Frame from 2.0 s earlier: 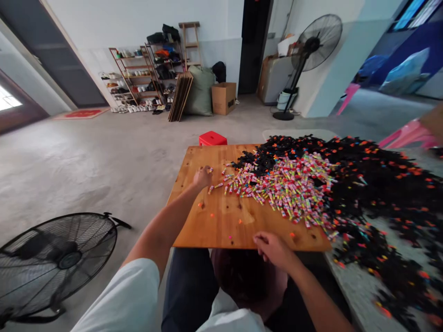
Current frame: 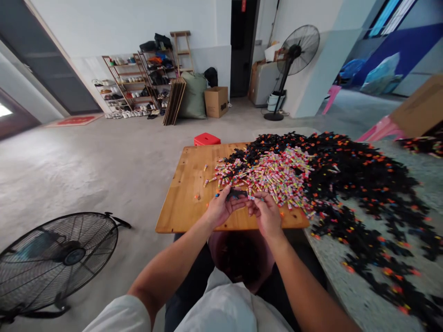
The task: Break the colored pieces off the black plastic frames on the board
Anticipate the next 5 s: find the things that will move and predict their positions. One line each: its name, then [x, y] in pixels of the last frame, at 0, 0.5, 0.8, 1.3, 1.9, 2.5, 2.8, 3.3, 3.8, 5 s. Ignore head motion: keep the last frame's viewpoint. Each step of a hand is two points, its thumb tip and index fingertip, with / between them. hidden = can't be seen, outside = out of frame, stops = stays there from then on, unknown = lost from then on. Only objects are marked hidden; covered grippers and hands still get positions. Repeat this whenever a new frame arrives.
black plastic frame: [235, 193] [235, 194] [237, 197] [235, 199] [237, 201] [240, 206] [241, 208] [239, 207] [240, 210] [241, 213]
small pink and white tube: [253, 197] [255, 201] [260, 204] [257, 205] [259, 208] [261, 214] [260, 214] [258, 212] [259, 214] hidden
left hand: [230, 185]/[239, 191] [232, 188]/[242, 192] [236, 190]/[246, 195] [235, 191]/[242, 197] [235, 193]/[243, 198] [241, 199]/[250, 205] [243, 200]/[249, 206] [241, 199]/[246, 206] [242, 204]/[247, 209] [240, 215]/[243, 213]
right hand: [255, 199]/[255, 197] [255, 204]/[255, 200] [259, 207]/[261, 203] [258, 208]/[256, 204] [261, 210]/[259, 207] [262, 215]/[260, 212] [261, 211]/[260, 212] [261, 213]/[259, 211] [261, 214]/[260, 212] [253, 219]/[253, 218]

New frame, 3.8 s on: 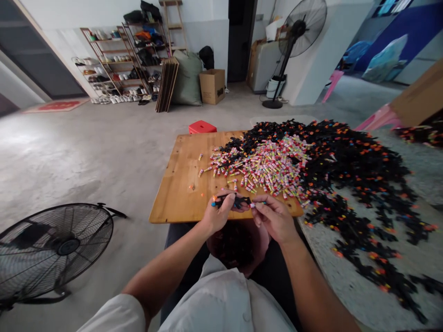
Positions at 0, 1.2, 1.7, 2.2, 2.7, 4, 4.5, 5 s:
black plastic frame: [235, 201] [235, 204] [236, 208] [228, 208] [236, 211] hidden hidden hidden
small pink and white tube: [254, 205] hidden [245, 205] [250, 211] [251, 212] hidden hidden hidden
left hand: [236, 195]/[242, 199] [234, 206]/[237, 203] [239, 216]/[241, 203] [235, 210]/[235, 209] [239, 215]/[245, 215] [230, 196]/[234, 192] [235, 163]/[232, 159] unknown
right hand: [256, 205]/[254, 202] [247, 210]/[247, 209] [245, 214]/[241, 210] [249, 213]/[248, 205] [249, 215]/[248, 211] [243, 230]/[241, 232] [233, 186]/[235, 185] [242, 188]/[243, 189]

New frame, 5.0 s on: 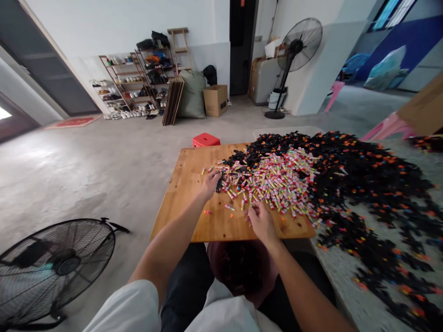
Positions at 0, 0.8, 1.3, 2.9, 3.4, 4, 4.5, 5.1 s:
black plastic frame: hidden [232, 195] [233, 197] [237, 208] [241, 230] [237, 233] [236, 235] hidden
small pink and white tube: hidden [242, 210] [244, 216] [252, 220] [250, 232] [252, 229] [250, 235] hidden
right hand: [247, 206]/[248, 207] [244, 218]/[244, 213] [248, 219]/[245, 215] [241, 218]/[240, 216] [244, 233]/[242, 231] [255, 231]/[249, 230] [250, 236]/[248, 236] [248, 249]/[252, 255]

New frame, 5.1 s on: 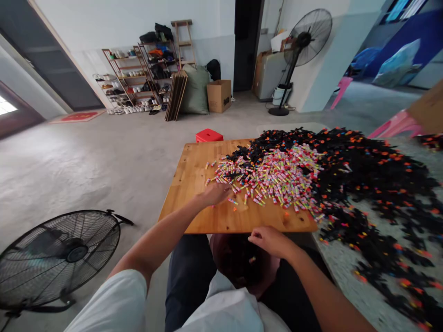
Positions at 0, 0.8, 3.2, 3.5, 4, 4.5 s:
black plastic frame: hidden hidden hidden [238, 174] [247, 190] [247, 191]
left hand: [234, 199]/[234, 199] [236, 181]/[237, 179] [247, 165]/[248, 164] [241, 166]/[244, 170] [246, 178]/[254, 181] [250, 184]/[253, 188]
right hand: [250, 239]/[254, 244] [248, 191]/[249, 193] [257, 201]/[257, 203] [258, 195]/[257, 195] [254, 204]/[252, 203] [260, 206]/[258, 203]

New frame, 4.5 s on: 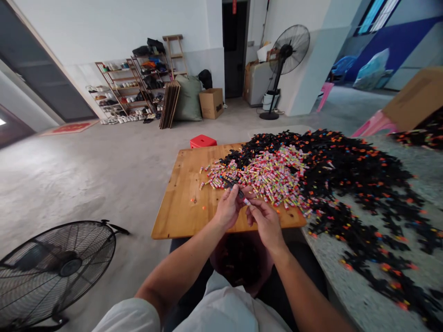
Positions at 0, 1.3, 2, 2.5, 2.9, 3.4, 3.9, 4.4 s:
black plastic frame: hidden hidden hidden hidden [242, 192] [240, 197] [240, 204] [241, 206]
small pink and white tube: hidden hidden hidden [253, 195] [261, 190] [263, 197] [255, 202] [255, 203]
left hand: [239, 185]/[243, 189] [251, 203]/[248, 204] unknown
right hand: [250, 205]/[248, 203] [260, 203]/[258, 206] [252, 198]/[251, 194] [252, 201]/[253, 200] [260, 191]/[262, 191] [263, 197]/[265, 196] [256, 205]/[248, 197] [258, 208]/[249, 200]

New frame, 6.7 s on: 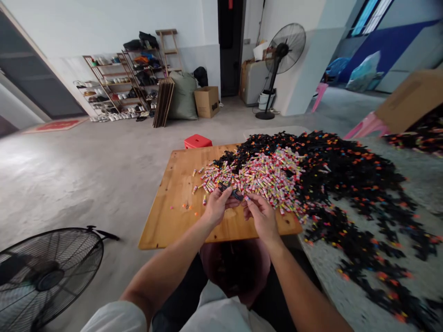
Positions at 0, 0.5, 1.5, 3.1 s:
black plastic frame: [233, 194] [231, 196] [233, 205] [238, 257]
small pink and white tube: [248, 198] [248, 205] [249, 212] [253, 255]
left hand: [233, 188]/[235, 192] [235, 192]/[233, 193] [238, 198]/[237, 202] [245, 167]/[241, 167]
right hand: [248, 200]/[246, 195] [250, 209]/[245, 201] [247, 213]/[245, 208] [256, 257]/[249, 256]

